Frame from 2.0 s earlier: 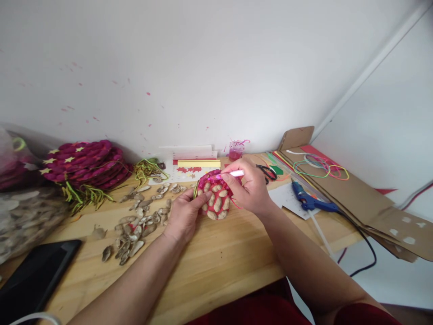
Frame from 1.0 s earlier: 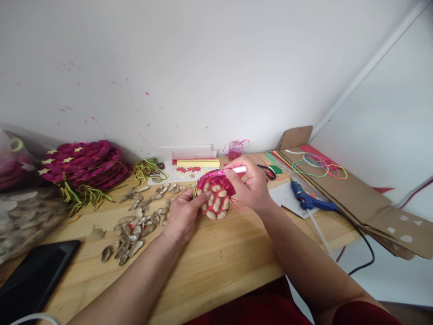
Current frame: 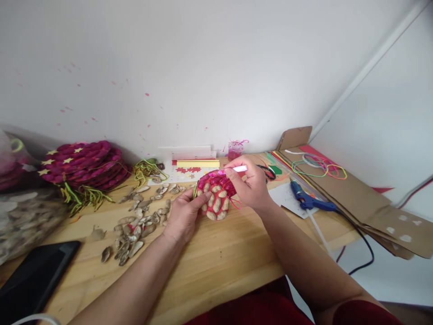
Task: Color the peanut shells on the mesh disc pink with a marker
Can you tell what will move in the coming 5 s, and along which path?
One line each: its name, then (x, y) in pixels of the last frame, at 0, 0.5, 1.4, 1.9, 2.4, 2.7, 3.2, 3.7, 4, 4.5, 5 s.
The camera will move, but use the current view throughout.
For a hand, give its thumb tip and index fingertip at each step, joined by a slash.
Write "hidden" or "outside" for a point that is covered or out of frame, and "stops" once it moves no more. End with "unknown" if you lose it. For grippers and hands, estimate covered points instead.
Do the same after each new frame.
mesh disc with peanut shells: (214, 195) (215, 195) (214, 194) (215, 193) (212, 187) (211, 186) (210, 185) (212, 187) (211, 188) (209, 186) (206, 186)
white and pink marker: (234, 170) (232, 171) (230, 175) (233, 170) (263, 139) (244, 137) (239, 141) (248, 145) (232, 172) (229, 176) (226, 178)
right hand: (227, 169)/(227, 171) (227, 169)/(227, 172) (223, 173)/(224, 176) (227, 169)/(227, 172) (260, 134)/(261, 138) (241, 136)/(243, 139) (238, 137)/(240, 141) (244, 138)/(247, 144) (228, 167)/(232, 172) (225, 173)/(228, 177) (222, 176)/(223, 179)

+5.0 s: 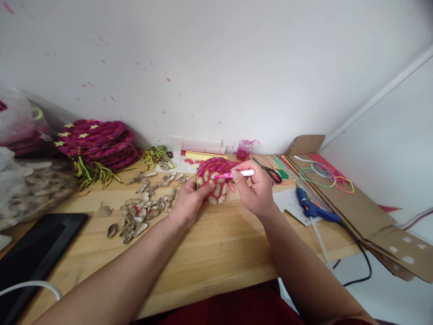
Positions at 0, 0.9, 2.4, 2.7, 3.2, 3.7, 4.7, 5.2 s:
mesh disc with peanut shells: (215, 180) (218, 178) (223, 176) (222, 175) (223, 176) stops
white and pink marker: (237, 174) (239, 172) (242, 173) (241, 173) (244, 170) (245, 168) (248, 169) (249, 166)
left hand: (221, 183)/(214, 178) (221, 184)/(217, 178) (226, 189)/(223, 180) (225, 190)/(221, 185) stops
right hand: (234, 171)/(234, 175) (236, 170)/(236, 173) (239, 172)/(237, 172) (238, 171)/(237, 172) (243, 168)/(241, 169) (243, 166)/(242, 167) stops

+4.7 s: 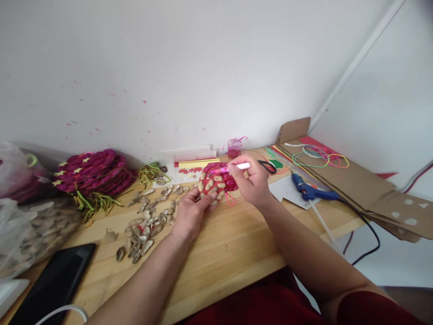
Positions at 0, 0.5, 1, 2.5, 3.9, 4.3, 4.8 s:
white and pink marker: (234, 168) (234, 165) (230, 169) (225, 179) (226, 175) stops
right hand: (231, 165)/(231, 167) (230, 165)/(231, 167) (229, 166)/(229, 168) (217, 179)/(217, 182) (221, 175)/(220, 177) stops

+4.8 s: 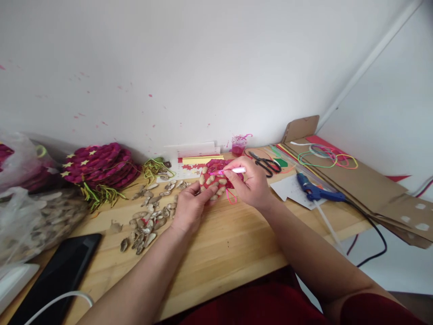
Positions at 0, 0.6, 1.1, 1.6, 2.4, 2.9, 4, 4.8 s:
white and pink marker: (231, 171) (237, 166) (238, 167) (238, 166) (236, 167) (236, 167) (239, 165) (241, 163)
right hand: (227, 171)/(227, 173) (233, 164)/(235, 166) (233, 164)/(234, 167) (232, 165)/(233, 168) (232, 166)/(232, 168) (233, 165)/(233, 167) (235, 161)/(236, 164) (237, 160)/(239, 162)

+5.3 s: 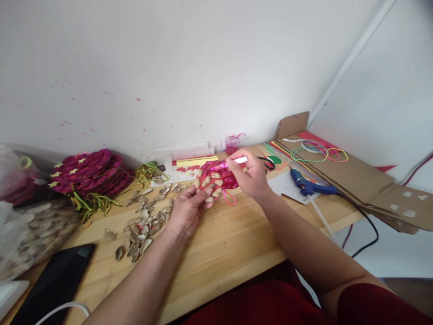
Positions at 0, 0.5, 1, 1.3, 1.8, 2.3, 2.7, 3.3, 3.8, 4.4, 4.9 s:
white and pink marker: (232, 162) (233, 162) (232, 162) (227, 168) (227, 168) (232, 162) (232, 163) (232, 162) (232, 161) (250, 124) (235, 136)
right hand: (230, 160)/(231, 162) (230, 159)/(231, 161) (230, 159)/(231, 162) (224, 165)/(227, 167) (226, 163)/(228, 166) (230, 159)/(231, 162) (229, 158)/(232, 161) (228, 158)/(233, 161) (229, 155)/(234, 158) (247, 119)/(251, 125) (230, 136)/(235, 138)

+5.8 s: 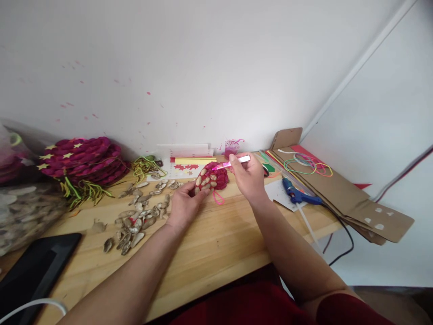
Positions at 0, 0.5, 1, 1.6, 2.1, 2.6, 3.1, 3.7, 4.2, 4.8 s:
white and pink marker: (232, 162) (228, 166) (234, 164) (233, 164) (234, 163) (232, 165) (229, 169) (225, 171) (228, 170) (228, 169)
right hand: (230, 155)/(235, 162) (226, 160)/(229, 166) (233, 156)/(237, 163) (231, 157)/(235, 163) (231, 159)/(233, 164) (231, 159)/(233, 165) (226, 165)/(228, 170) (223, 169)/(225, 172) (227, 165)/(230, 169) (226, 166)/(228, 167)

